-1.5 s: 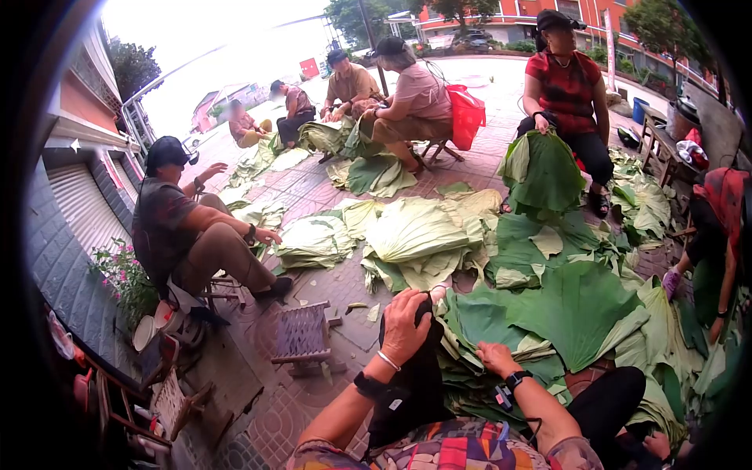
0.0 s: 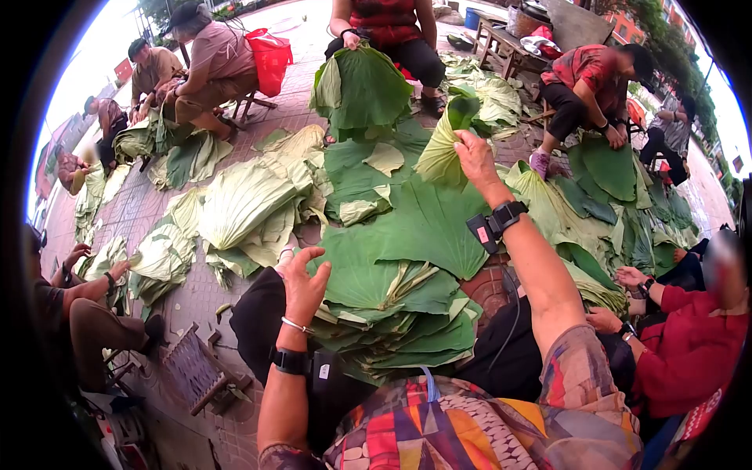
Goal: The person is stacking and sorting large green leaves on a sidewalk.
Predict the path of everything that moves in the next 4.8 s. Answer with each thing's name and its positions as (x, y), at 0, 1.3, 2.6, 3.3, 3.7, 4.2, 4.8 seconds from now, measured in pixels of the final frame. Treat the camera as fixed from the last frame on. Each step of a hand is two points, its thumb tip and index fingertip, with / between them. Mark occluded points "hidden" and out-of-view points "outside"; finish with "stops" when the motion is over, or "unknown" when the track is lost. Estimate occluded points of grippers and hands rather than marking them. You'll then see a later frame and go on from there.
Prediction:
large folded lotus leaf: (444, 147) (452, 213) (419, 225) (374, 271) (370, 266) (343, 94) (359, 266)
large folded lotus leaf: (435, 223) (435, 223) (445, 192) (394, 262) (419, 205) (429, 170) (478, 198)
left hand: (326, 264)/(321, 252) (351, 264)/(347, 250) (356, 270)/(352, 255) (403, 302)/(390, 281) (355, 267)/(357, 261) (332, 162)/(333, 144) (383, 300)/(381, 293)
right hand: (457, 141)/(455, 131) (448, 269)/(447, 266) (465, 234)/(467, 232) (385, 280)/(388, 281) (453, 172)/(448, 176) (517, 135)/(514, 128) (490, 168)/(497, 166)

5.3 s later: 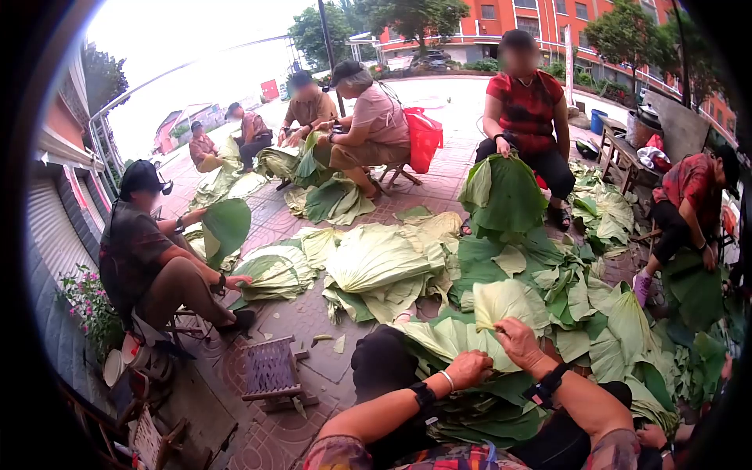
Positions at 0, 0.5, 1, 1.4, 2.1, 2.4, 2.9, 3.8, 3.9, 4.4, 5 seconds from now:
large folded lotus leaf: (449, 341) (439, 338) (432, 340) (416, 337) (469, 332) (529, 265) (569, 283) (575, 307) (558, 319) (555, 310) (555, 310)
large folded lotus leaf: (510, 305) (470, 334) (466, 333) (451, 332) (491, 326) (538, 254) (572, 281) (578, 306) (562, 318) (558, 309) (558, 309)
large folded lotus leaf: hidden hidden hidden hidden hidden (481, 342) (481, 342) (481, 342) (481, 342) (478, 342) (480, 308)
left hand: (489, 371)/(486, 365) (486, 366)/(488, 355) (485, 361)/(482, 353) (484, 349)/(481, 342) (497, 352)/(496, 336) (471, 324)/(469, 312) (482, 329)/(482, 318) (485, 330)/(486, 320) (480, 326)/(481, 316) (475, 317)/(475, 308) (466, 313)/(466, 306)
right hand: (499, 333)/(498, 324) (488, 348)/(486, 344) (493, 354)/(489, 350) (490, 357)/(491, 355) (514, 333)/(511, 324) (563, 267)/(564, 253) (581, 322)/(584, 320) (578, 346)/(581, 347) (570, 360)/(579, 357) (467, 385)/(471, 370) (510, 313)/(507, 314)

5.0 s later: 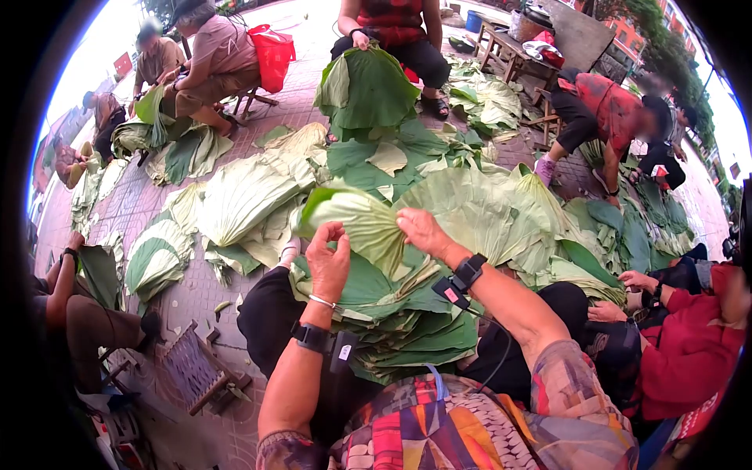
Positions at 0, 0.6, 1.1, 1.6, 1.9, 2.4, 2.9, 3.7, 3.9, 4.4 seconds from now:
large folded lotus leaf: (358, 223) (448, 189) (458, 214) (446, 218) (446, 218) (446, 218) hidden hidden hidden hidden
large folded lotus leaf: hidden (387, 258) (387, 258) (376, 256) (368, 249) (348, 174) (467, 184) (525, 224) stops
small torn leaf scrap: hidden hidden hidden hidden hidden (366, 309) (366, 309) (361, 317) (360, 301) (218, 325)
left hand: (344, 233)/(342, 224) (351, 235)/(348, 224) (357, 235)/(353, 224) (352, 235)/(348, 223) (346, 230)/(341, 220) (329, 227)/(327, 219) (344, 233)/(344, 226) (366, 314)/(363, 303) (359, 291)/(361, 287) (216, 335)/(213, 333)
right hand: (400, 219)/(397, 220) (491, 233)/(490, 231) (474, 245)/(479, 237) (398, 283)/(392, 283) (391, 274)/(388, 269) (415, 171)/(416, 173) (490, 214)/(486, 219) (416, 270)/(416, 268) (407, 279)/(403, 269) (360, 317)/(360, 305)

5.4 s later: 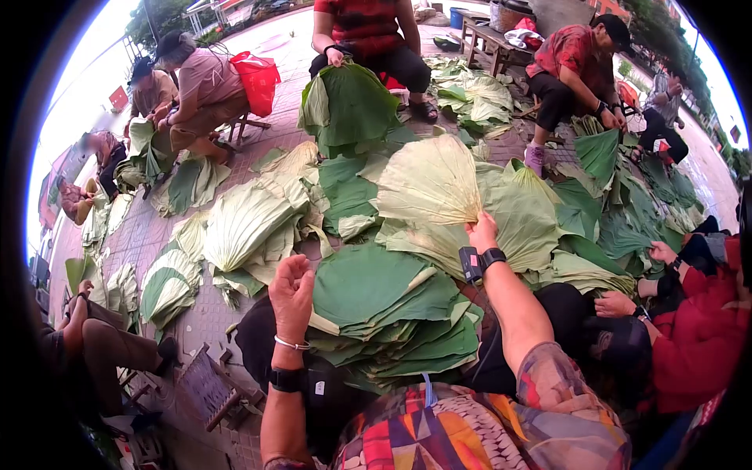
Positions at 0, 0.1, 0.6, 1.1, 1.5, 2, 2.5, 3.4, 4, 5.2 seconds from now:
lotus leaf with tan underside: (430, 182) (443, 202) (442, 231) (442, 231) (442, 231) (442, 231) hidden hidden hidden hidden
large folded lotus leaf: (364, 280) (364, 280) (364, 280) (360, 278) (365, 275) (366, 197) (465, 222) stops
creased folded lotus leaf: hidden hidden hidden hidden hidden (367, 287) (367, 287) (372, 280) (381, 271) (461, 207)
left hand: (311, 269)/(304, 256) (327, 277)/(320, 265) (328, 273)/(323, 263) (330, 272)/(325, 263) (328, 273)/(324, 263) (323, 270)/(319, 262) (314, 269)/(310, 261) (323, 272)/(320, 264) (326, 271)/(325, 265) (337, 271)/(336, 264)
right hand: (479, 208)/(479, 205) (473, 235)/(475, 233) (384, 286)/(384, 275) (360, 325)/(360, 315) (355, 308)/(358, 309) (419, 182)/(415, 181) (485, 257)/(490, 254) (366, 329)/(366, 318) (366, 290)/(366, 292) (480, 233)/(482, 225)

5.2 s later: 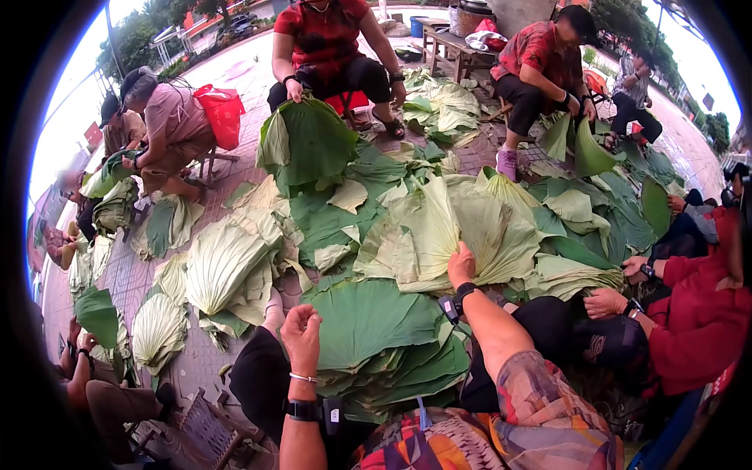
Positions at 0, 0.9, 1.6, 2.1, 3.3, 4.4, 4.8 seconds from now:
creased folded lotus leaf: (432, 233) (433, 252) (433, 252) (433, 252) hidden hidden hidden
large folded lotus leaf: (367, 320) (357, 317) (359, 321) (360, 317) (425, 241) stops
large folded lotus leaf: hidden hidden hidden hidden (355, 325) (333, 288) (403, 217)
right hand: (457, 250)/(459, 242) (357, 356)/(354, 343) (351, 372)/(352, 353) (349, 327)/(350, 326) (440, 262)/(448, 250) (375, 259)/(373, 256) (454, 241)/(451, 239)

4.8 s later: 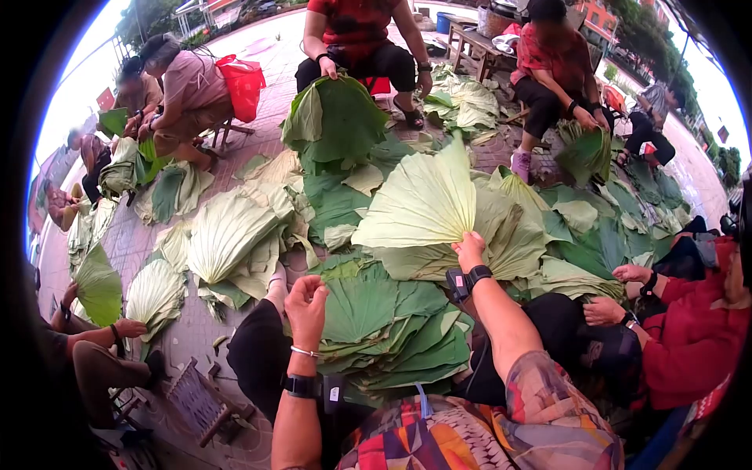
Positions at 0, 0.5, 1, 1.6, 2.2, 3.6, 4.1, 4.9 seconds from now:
large folded lotus leaf: (421, 202) (434, 229) (397, 228) (397, 228) (397, 228) (397, 228) (397, 228) hidden
small lotus leaf with tan underside: (358, 305) (358, 305) (354, 302) (359, 222) (459, 222) (456, 226) (456, 226) hidden
folded green lotus leaf: hidden hidden hidden (366, 306) (366, 306) (372, 294) (349, 247) (448, 224)
right hand: (468, 232)/(465, 230) (417, 264)/(423, 253) (360, 341)/(357, 331) (411, 221)/(406, 222) (451, 255)/(454, 255) (368, 316)/(366, 312) (393, 246)/(391, 243) (472, 238)/(473, 240)

